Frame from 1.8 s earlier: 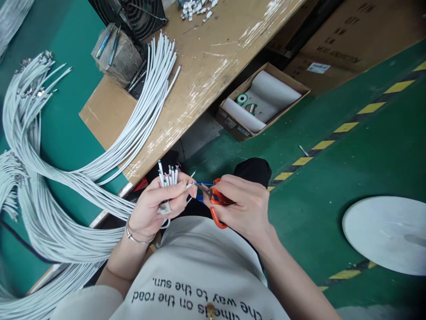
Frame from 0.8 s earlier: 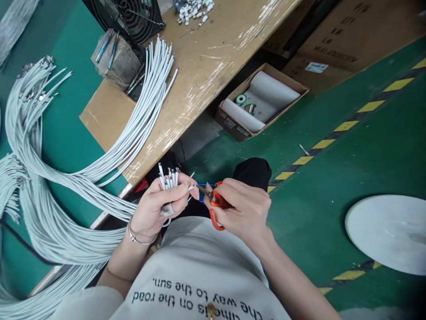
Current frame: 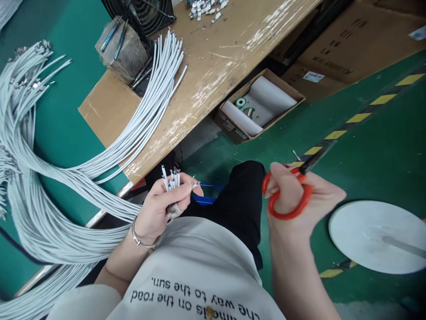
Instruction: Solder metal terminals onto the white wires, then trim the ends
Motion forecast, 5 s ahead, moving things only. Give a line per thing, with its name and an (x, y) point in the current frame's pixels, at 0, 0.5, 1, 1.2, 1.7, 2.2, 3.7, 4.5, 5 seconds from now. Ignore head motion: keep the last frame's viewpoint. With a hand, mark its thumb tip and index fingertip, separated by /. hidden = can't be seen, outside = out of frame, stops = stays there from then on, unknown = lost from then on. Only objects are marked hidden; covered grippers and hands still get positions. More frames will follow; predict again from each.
orange-handled scissors: (294, 180) (228, 199) (226, 200) (226, 200) (226, 200) (225, 199) hidden (228, 203) (230, 203)
left hand: (193, 182)/(197, 196) (206, 184)/(202, 186) (206, 188)/(201, 187) (205, 187)/(202, 189) (203, 186)/(202, 190) (205, 180)/(205, 191) (203, 178)/(205, 191) (213, 189)/(206, 190) (215, 192)/(207, 190)
right hand: (271, 163)/(275, 191) (224, 193)/(239, 215) (222, 192)/(239, 217) (226, 193)/(238, 216) (227, 193)/(236, 214) (226, 191)/(234, 213) unknown

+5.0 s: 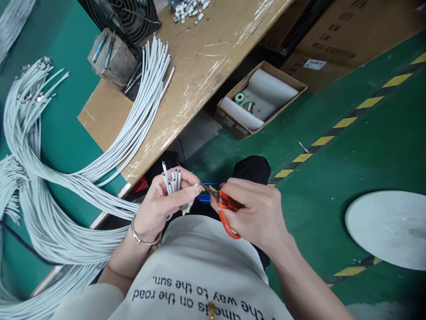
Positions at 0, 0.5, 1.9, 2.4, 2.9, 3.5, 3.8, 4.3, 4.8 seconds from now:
orange-handled scissors: (222, 198) hidden (223, 198) (222, 198) (364, 174) (227, 195) (222, 196) (221, 196) (236, 171)
bundle of white wires: (81, 185) (78, 183) (80, 188) (80, 190) (72, 187) (79, 186) stops
left hand: (202, 187)/(197, 187) (199, 188)/(196, 194) (195, 180)/(201, 186) (196, 182)/(204, 193) (190, 179)/(196, 190) (192, 176)/(199, 190) (197, 179)/(200, 189) (197, 176)/(200, 190) (195, 167)/(199, 178)

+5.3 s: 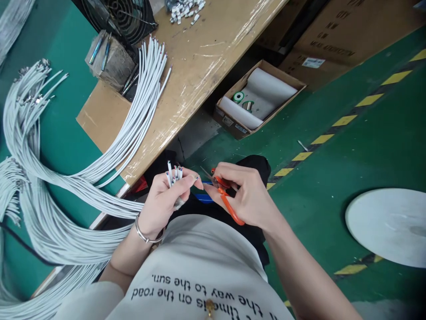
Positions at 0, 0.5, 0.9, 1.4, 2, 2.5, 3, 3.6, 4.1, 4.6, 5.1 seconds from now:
orange-handled scissors: (221, 188) (220, 194) (225, 187) (218, 181) (337, 172) (261, 186) (228, 186) (247, 183) (240, 179) (258, 181) (223, 201)
bundle of white wires: (80, 187) (81, 185) (80, 186) (82, 186) (81, 186) (84, 186) (85, 185) (86, 183) (84, 185) (86, 186) (89, 185)
left hand: (196, 174)/(200, 187) (196, 178)/(199, 193) (195, 176)/(198, 193) (200, 180)/(196, 196) (191, 171)/(197, 169) (199, 179)/(192, 187) (206, 190)/(196, 193) (209, 193)/(199, 195) (193, 179)/(198, 182) (201, 181)/(199, 185) (201, 180)/(202, 186)
right hand: (206, 185)/(229, 194) (214, 191)/(234, 199) (215, 178)/(242, 195) (194, 179)/(208, 196) (305, 145)/(301, 180) (226, 179)/(228, 186) (203, 187)/(202, 181) (215, 175)/(221, 190) (221, 172)/(227, 179) (232, 173)/(238, 184) (211, 196)/(237, 213)

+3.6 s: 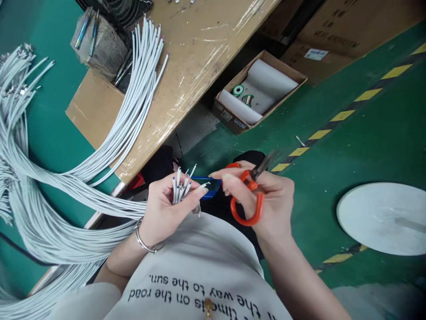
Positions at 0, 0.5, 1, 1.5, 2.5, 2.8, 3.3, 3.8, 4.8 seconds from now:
orange-handled scissors: (250, 182) (241, 176) (260, 179) (223, 200) (354, 180) (285, 172) (239, 196) (223, 200) (258, 199)
left hand: (208, 192)/(198, 194) (192, 178)/(197, 181) (200, 180)/(197, 184) (200, 179)/(201, 185) (188, 183)/(193, 193) (203, 179)/(200, 181) (198, 179)/(201, 185) (204, 182)/(196, 184) (205, 197)/(203, 194)
right hand: (215, 174)/(222, 190) (221, 169)/(227, 176) (232, 171)/(238, 182) (210, 195)/(237, 213) (287, 157)/(301, 199) (256, 159)/(264, 177) (215, 186)/(236, 202) (217, 194)/(239, 214) (248, 172)/(266, 198)

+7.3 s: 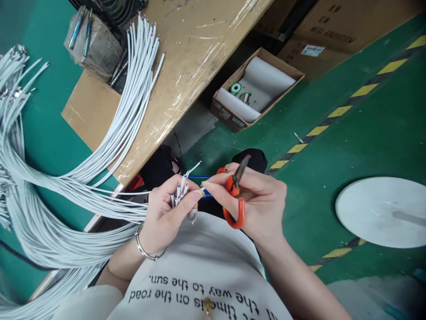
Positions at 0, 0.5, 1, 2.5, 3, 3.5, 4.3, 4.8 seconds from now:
orange-handled scissors: (233, 187) (245, 189) (225, 199) (231, 187) (311, 171) (286, 181) (223, 198) (245, 182)
left hand: (201, 190)/(196, 200) (198, 184)/(204, 187) (199, 188)/(204, 189) (209, 191)/(193, 196) (195, 184)/(191, 188) (188, 180)/(184, 181) (201, 194)/(195, 198) (203, 195)/(196, 200)
right hand: (204, 183)/(210, 194) (215, 177)/(234, 194) (209, 198)/(238, 207) (204, 174)/(220, 196) (279, 155)/(273, 172) (249, 175)/(255, 197) (202, 192)/(202, 193) (215, 177)/(212, 187)

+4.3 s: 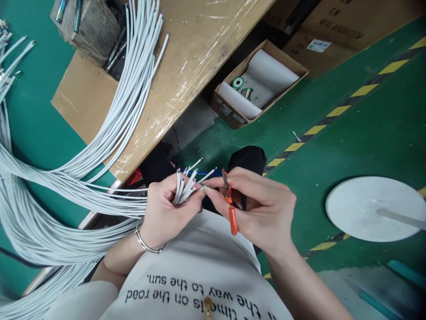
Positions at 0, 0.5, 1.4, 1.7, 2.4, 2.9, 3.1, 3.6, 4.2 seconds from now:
orange-handled scissors: (229, 197) (254, 181) (254, 188) (227, 201) (217, 201) (216, 199) (216, 198) (214, 196) (291, 171)
bundle of white wires: (64, 185) (63, 185) (61, 188) (60, 189) (57, 188) (57, 188) (57, 188) (56, 188) (53, 188)
left hand: (205, 193)/(198, 197) (206, 194)/(199, 199) (196, 188)/(202, 193) (189, 180)/(197, 185) (187, 181)/(193, 195) (190, 179)/(192, 193) (189, 180)/(192, 194) (191, 179)/(192, 194) (185, 181)/(190, 196)
right hand: (206, 190)/(206, 192) (221, 175)/(217, 185) (224, 179)/(237, 199) (212, 190)/(237, 211) (214, 192)/(237, 215) (215, 190)/(231, 212) (215, 189)/(231, 212) (212, 183)/(223, 207) (270, 151)/(269, 185)

